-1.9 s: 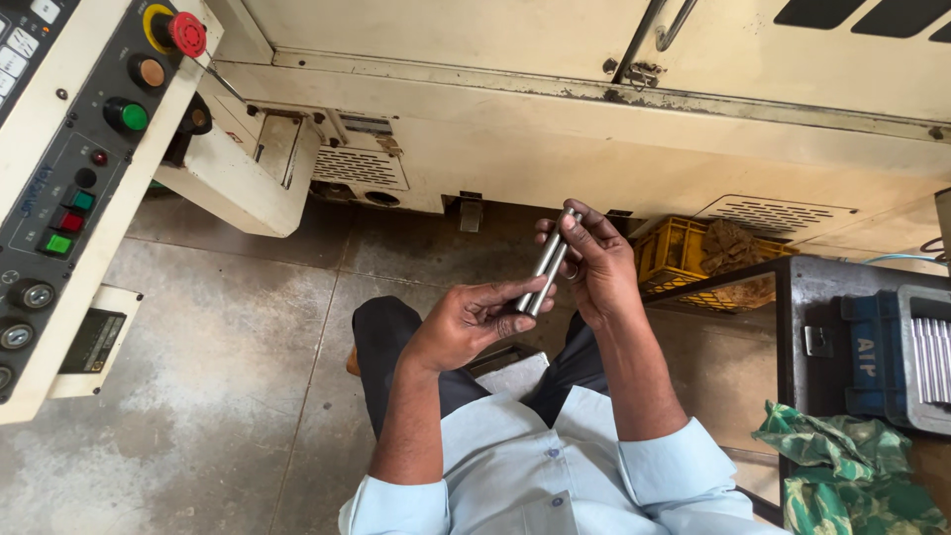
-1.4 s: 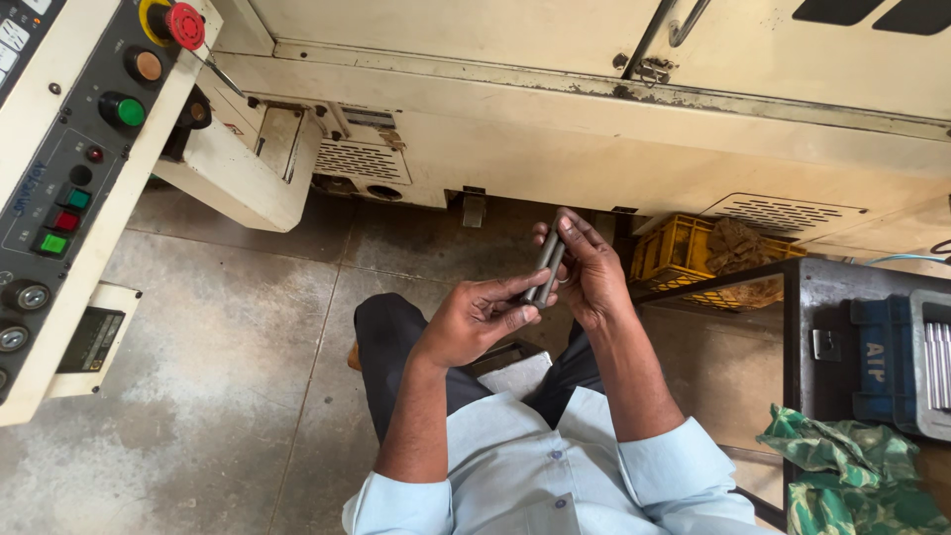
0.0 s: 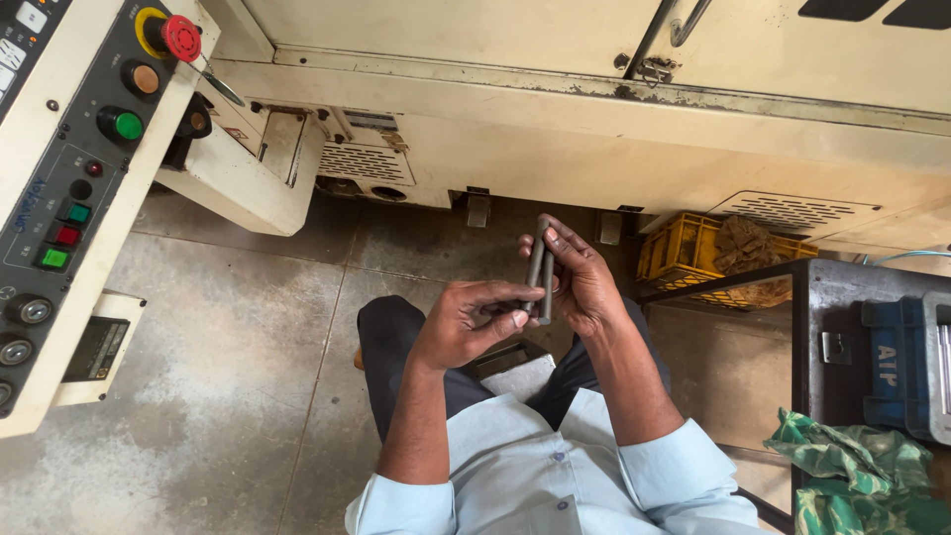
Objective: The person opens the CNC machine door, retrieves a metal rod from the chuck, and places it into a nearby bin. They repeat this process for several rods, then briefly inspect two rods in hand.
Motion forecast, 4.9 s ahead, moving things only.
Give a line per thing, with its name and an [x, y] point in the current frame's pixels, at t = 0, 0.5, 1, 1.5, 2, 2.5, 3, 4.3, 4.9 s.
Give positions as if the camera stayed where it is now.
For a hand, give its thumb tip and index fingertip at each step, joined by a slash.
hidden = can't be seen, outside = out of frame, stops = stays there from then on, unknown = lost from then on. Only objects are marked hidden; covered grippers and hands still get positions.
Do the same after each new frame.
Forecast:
pair of metal rods: [541, 270] [542, 269] [544, 269] [556, 255] [556, 257] [553, 257] [556, 255] [562, 252] [572, 244]
left hand: [523, 317]/[537, 294] [518, 308]/[534, 295] [518, 304]/[536, 291] [528, 291]/[524, 282] [527, 290]/[529, 280] [516, 281]/[521, 276] [530, 282]/[529, 276] [547, 300]/[545, 289] [528, 284]/[535, 284]
right hand: [555, 233]/[544, 219] [556, 230]/[546, 218] [556, 231]/[545, 218] [574, 224]/[562, 211] [577, 225]/[565, 211] [574, 226]/[562, 214] [574, 223]/[561, 212] [588, 224]/[575, 210] [610, 220]/[612, 203]

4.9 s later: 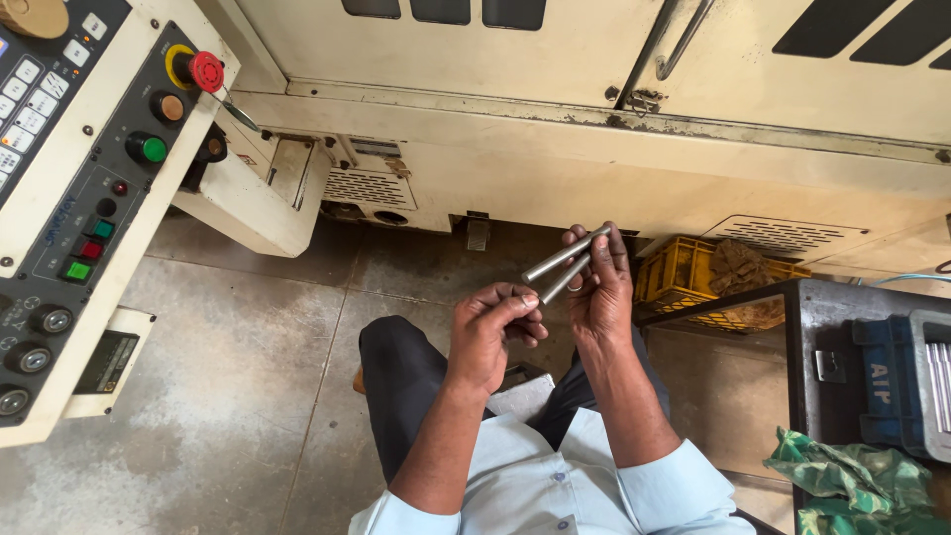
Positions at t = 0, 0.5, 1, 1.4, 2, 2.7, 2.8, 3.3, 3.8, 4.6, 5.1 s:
left hand: [524, 301]/[531, 301] [534, 298]/[528, 296] [509, 284]/[500, 294] [539, 292]/[538, 281] [519, 285]/[525, 287] [532, 301]/[531, 296] [528, 295]/[530, 292] [503, 280]/[502, 282] [524, 298]/[525, 270] [505, 306]/[520, 284] [514, 309]/[518, 300]
right hand: [602, 240]/[603, 225] [597, 234]/[598, 221] [606, 230]/[605, 218] [607, 228]/[608, 214] [606, 228]/[614, 211] [601, 237]/[603, 222] [601, 237]/[604, 223] [609, 239]/[612, 224] [575, 256]/[594, 233] [594, 237]/[599, 216] [582, 244]/[581, 226]

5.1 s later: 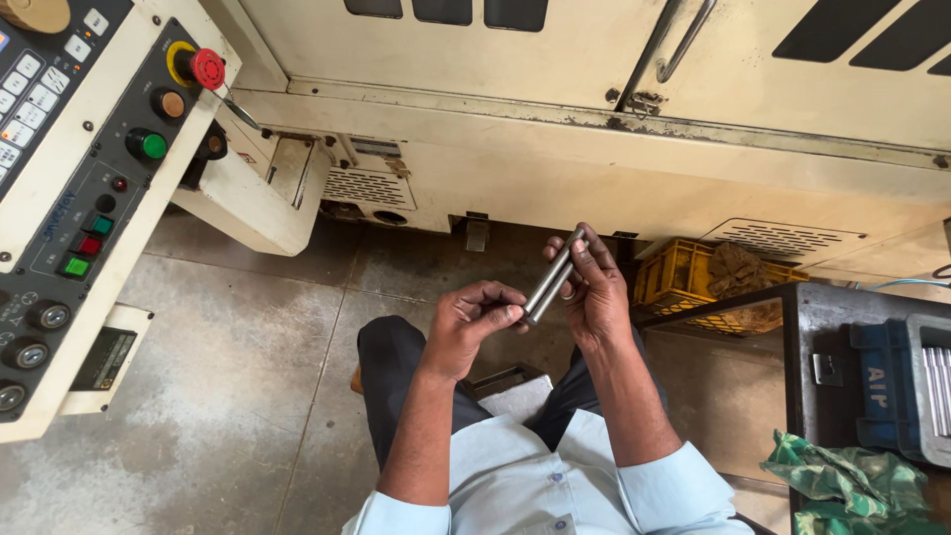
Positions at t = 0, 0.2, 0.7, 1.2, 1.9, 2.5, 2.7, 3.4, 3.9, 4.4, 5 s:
left hand: [514, 308]/[518, 300] [508, 305]/[517, 301] [526, 311]/[527, 295] [526, 307]/[524, 300] [526, 310]/[525, 295] [514, 313]/[517, 308] [507, 309]/[513, 306] [499, 277]/[495, 258] [534, 296]/[527, 270] [519, 296]/[518, 274] [519, 298]/[519, 285]
right hand: [582, 244]/[581, 226] [577, 248]/[574, 230] [580, 246]/[573, 231] [581, 245]/[574, 230] [583, 242]/[577, 227] [580, 246]/[574, 228] [574, 250]/[570, 232] [595, 239]/[594, 225] [592, 246]/[608, 221] [568, 254]/[588, 209] [562, 257]/[581, 216]

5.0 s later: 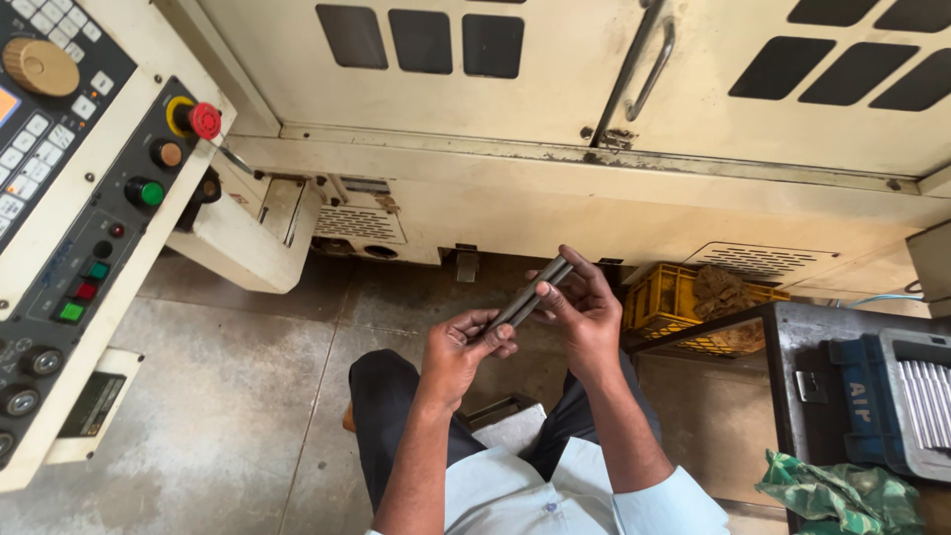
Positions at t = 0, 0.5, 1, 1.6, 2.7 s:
left hand: [505, 329]/[506, 316] [513, 350]/[516, 318] [512, 366]/[516, 343] stops

